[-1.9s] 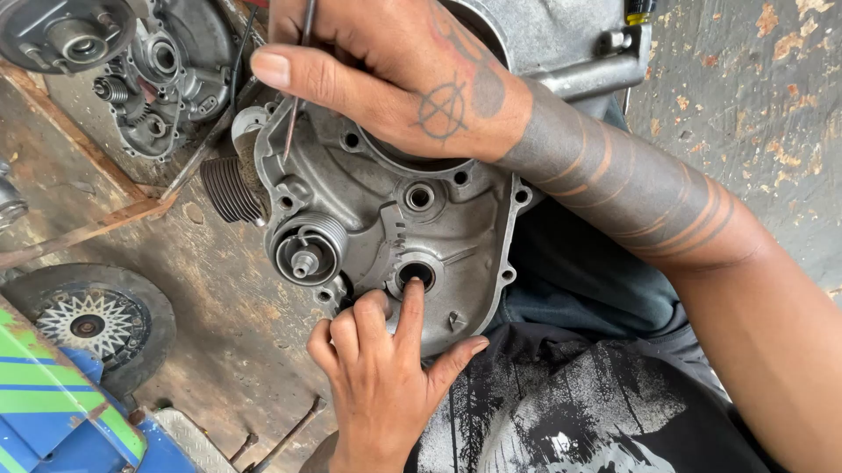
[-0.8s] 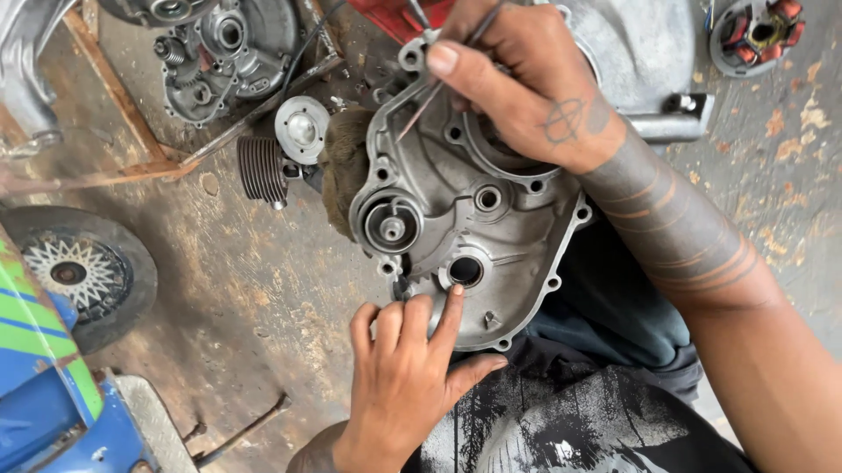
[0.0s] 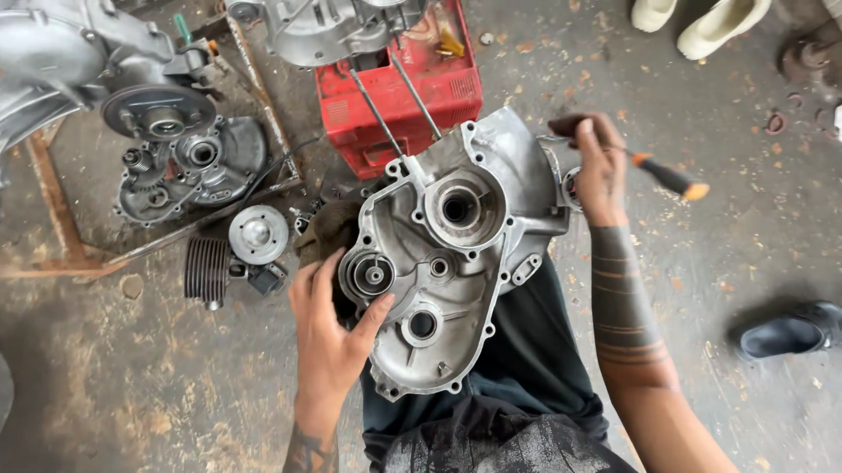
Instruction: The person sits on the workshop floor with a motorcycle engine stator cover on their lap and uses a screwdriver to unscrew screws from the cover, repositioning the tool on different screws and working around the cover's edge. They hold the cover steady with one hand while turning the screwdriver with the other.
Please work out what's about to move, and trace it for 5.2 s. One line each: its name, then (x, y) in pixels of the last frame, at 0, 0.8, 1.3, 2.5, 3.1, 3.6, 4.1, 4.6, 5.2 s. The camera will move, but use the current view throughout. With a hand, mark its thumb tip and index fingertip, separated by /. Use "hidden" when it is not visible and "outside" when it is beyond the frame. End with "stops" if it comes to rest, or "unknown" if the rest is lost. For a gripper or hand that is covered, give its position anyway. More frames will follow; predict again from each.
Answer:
grey metal engine stator cover with two long studs: (450, 243) (462, 252) (532, 256) (510, 83) (498, 109) (499, 103) (501, 108) (512, 117) (504, 113)
screwdriver with black and orange handle: (634, 158) (679, 194) outside outside outside outside outside outside outside
left hand: (393, 301)/(346, 255) (384, 342)/(352, 292) (401, 378)/(303, 302) (402, 218)/(358, 152) (381, 206)/(374, 156) (402, 192)/(412, 177) (414, 196)/(428, 194) (427, 197)/(440, 204) (406, 177)/(416, 187)
right hand: (586, 124)/(562, 124) (616, 149)/(607, 132) outside outside outside outside outside outside outside

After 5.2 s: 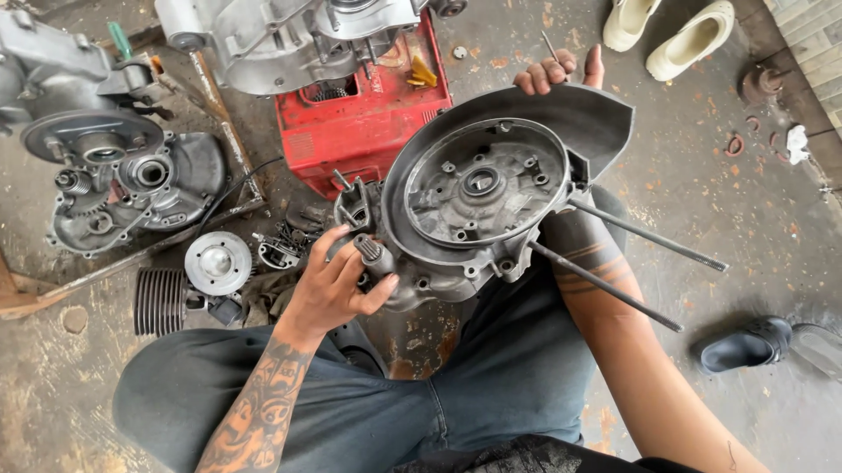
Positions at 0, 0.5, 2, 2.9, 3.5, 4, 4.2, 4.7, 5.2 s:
grey metal engine stator cover with two long studs: (471, 204) (474, 206) (478, 208) (413, 275) (405, 276) (396, 275) (394, 278) (400, 273) (405, 263)
screwdriver with black and orange handle: (551, 49) (555, 44) outside (546, 166) (590, 184) (600, 189) (585, 192) (561, 155) (542, 128)
left hand: (380, 259)/(395, 275) (386, 265)/(407, 282) (364, 275)/(408, 302) (311, 337)/(347, 367) (273, 358)/(339, 354) (444, 199)/(451, 151) (457, 206)/(466, 191) (446, 164)/(440, 189) (443, 179)/(441, 167)
right hand: (597, 49)/(575, 75) (600, 44)/(579, 73) (644, 15)/(630, 37) (527, 125)/(508, 135) (577, 146)/(546, 153) (503, 170)/(487, 187) (481, 174)/(485, 182) (481, 162)/(475, 154) (476, 161)/(475, 170)

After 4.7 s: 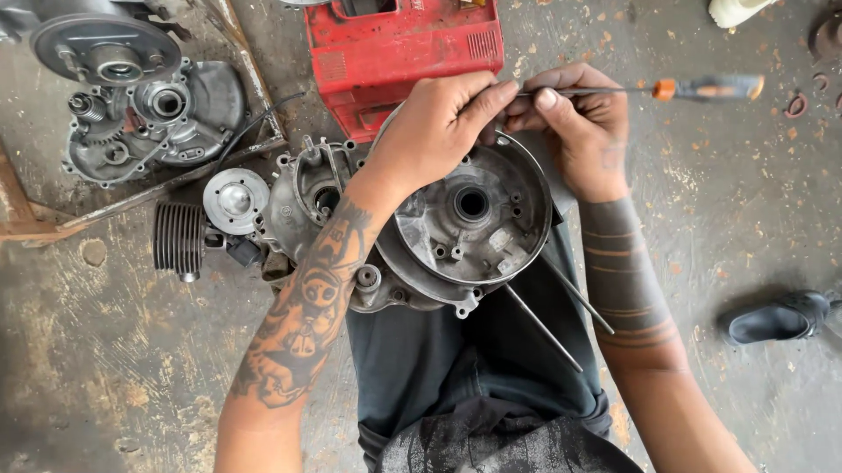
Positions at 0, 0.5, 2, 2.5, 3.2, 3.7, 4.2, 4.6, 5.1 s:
screwdriver with black and orange handle: (638, 89) (620, 55) (611, 100) (584, 93) (615, 211) (602, 210) (598, 214) (602, 190) (575, 181)
left hand: (507, 93)/(494, 123) (495, 113)/(493, 99) (480, 125)/(488, 123) (476, 108)/(491, 101) (481, 141)/(486, 123) (496, 140)/(490, 123) (509, 139)/(516, 129) (503, 148)/(500, 141) (496, 145)/(512, 116)
right hand: (541, 94)/(534, 85) (534, 93)/(531, 104) (524, 112)/(527, 116) (514, 118)/(518, 120) (541, 169)/(542, 158) (534, 167)/(537, 157) (528, 169)/(531, 158) (589, 224)/(582, 175) (583, 215)/(572, 163)

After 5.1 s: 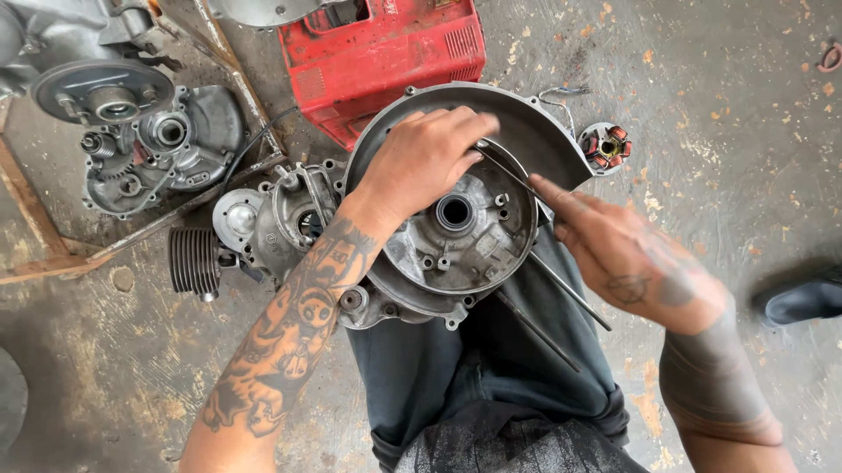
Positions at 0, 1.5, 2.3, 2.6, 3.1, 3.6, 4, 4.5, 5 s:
screwdriver with black and orange handle: (550, 197) (539, 200) (543, 188) (542, 191) (540, 191) (535, 183) (548, 194) (547, 194) (541, 195)
left hand: (476, 157)/(487, 128) (468, 151)/(462, 147) (463, 160)/(469, 135) (462, 158)/(456, 125) (415, 194)/(350, 114) (416, 145)/(348, 123) (413, 149)/(356, 130) (422, 156)/(365, 129) (419, 153)/(368, 130)
right hand: (562, 231)/(543, 180) (569, 242)/(542, 199) (585, 226)/(548, 188) (581, 234)/(548, 191) (580, 229)/(547, 192) (577, 212)/(542, 182) (589, 222)/(555, 193) (586, 228)/(558, 195) (576, 235)/(547, 195)

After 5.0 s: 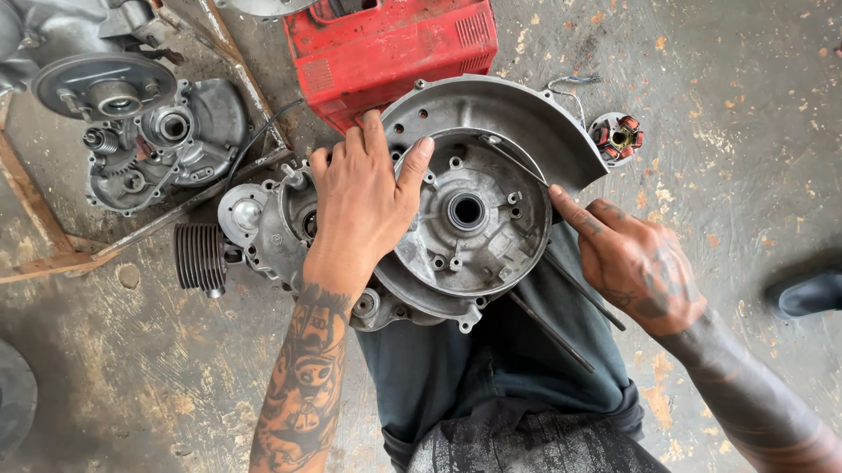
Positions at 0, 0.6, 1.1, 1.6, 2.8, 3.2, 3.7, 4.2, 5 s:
screwdriver with black and orange handle: (551, 188) (541, 168) (554, 183) (550, 185) (558, 188) (547, 182) (550, 181) (548, 188) (543, 191)
right hand: (587, 229)/(557, 188) (578, 197)/(545, 172) (607, 220)/(566, 182) (598, 219)/(560, 187) (609, 230)/(570, 188) (599, 220)/(558, 185) (600, 221)/(558, 185) (589, 226)/(556, 190) (579, 227)/(549, 192)

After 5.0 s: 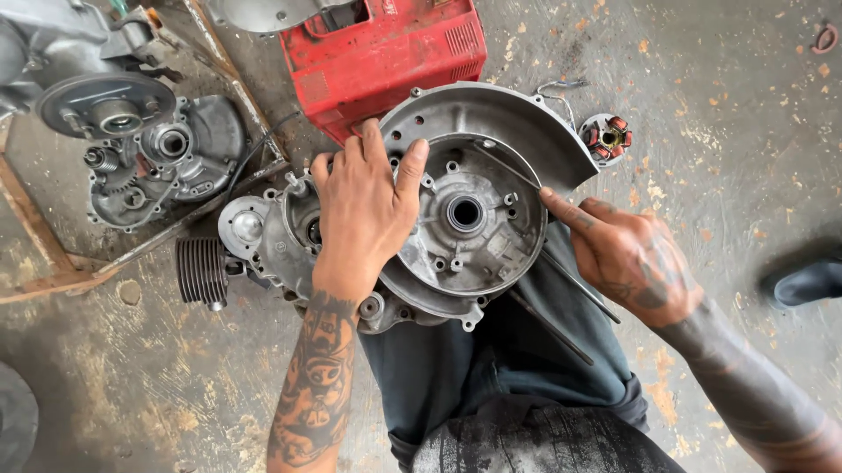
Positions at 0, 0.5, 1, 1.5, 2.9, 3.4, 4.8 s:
screwdriver with black and orange handle: (542, 191) (565, 202) (570, 208) (551, 205) stops
right hand: (579, 224)/(548, 191) (601, 244)/(574, 204) (604, 256)/(580, 214) (578, 250)/(557, 208) stops

